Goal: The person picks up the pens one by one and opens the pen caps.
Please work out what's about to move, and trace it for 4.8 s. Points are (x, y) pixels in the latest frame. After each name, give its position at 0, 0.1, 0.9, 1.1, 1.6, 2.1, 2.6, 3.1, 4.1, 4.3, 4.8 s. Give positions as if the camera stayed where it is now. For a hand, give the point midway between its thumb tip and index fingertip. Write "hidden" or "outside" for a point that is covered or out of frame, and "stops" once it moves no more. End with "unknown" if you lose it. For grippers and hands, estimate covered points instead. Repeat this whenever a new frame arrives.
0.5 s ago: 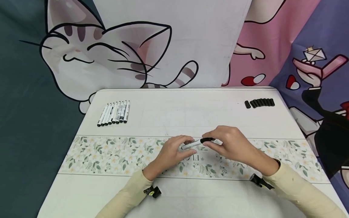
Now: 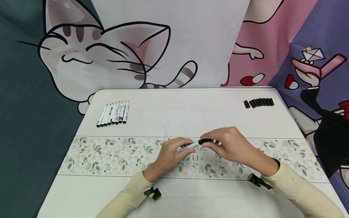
white marker pen: (190, 146) (190, 146) (190, 146) (190, 146) (190, 146) (190, 148) (190, 148) (190, 148) (190, 142) (187, 139) (173, 132)
black pen cap: (206, 141) (205, 141) (206, 142) (206, 143) (206, 143) (206, 144) (207, 145) (207, 146) (215, 136) (218, 134) (225, 131)
left hand: (194, 148) (194, 148) (194, 148) (194, 147) (194, 147) (195, 149) (195, 149) (195, 150) (190, 145) (187, 143) (172, 135)
right hand: (201, 144) (201, 144) (201, 144) (201, 144) (202, 145) (202, 147) (203, 148) (204, 148) (213, 139) (216, 137) (224, 133)

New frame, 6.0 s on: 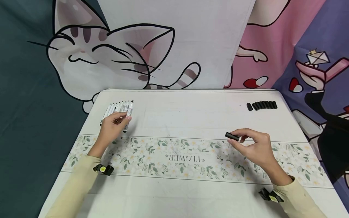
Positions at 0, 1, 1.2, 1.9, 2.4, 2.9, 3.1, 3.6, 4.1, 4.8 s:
white marker pen: (129, 116) (100, 112) (99, 113) (102, 114) stops
black pen cap: (232, 136) (246, 138) (248, 138) (251, 139) (252, 139) (255, 132) (256, 130) (257, 125) (258, 123) (266, 109)
left hand: (127, 116) (97, 112) (95, 113) (98, 113) (99, 114) (98, 113) (98, 113) (95, 111) (103, 109) (131, 116)
right hand: (231, 140) (245, 139) (247, 140) (250, 141) (251, 141) (255, 133) (256, 131) (257, 126) (258, 123) (267, 109)

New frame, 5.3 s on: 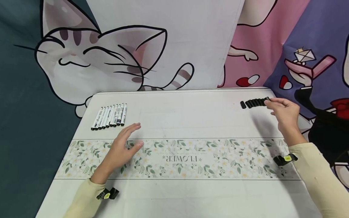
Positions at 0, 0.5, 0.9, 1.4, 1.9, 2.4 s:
left hand: (141, 135) (148, 145) (149, 148) (151, 150) (156, 153) (162, 156)

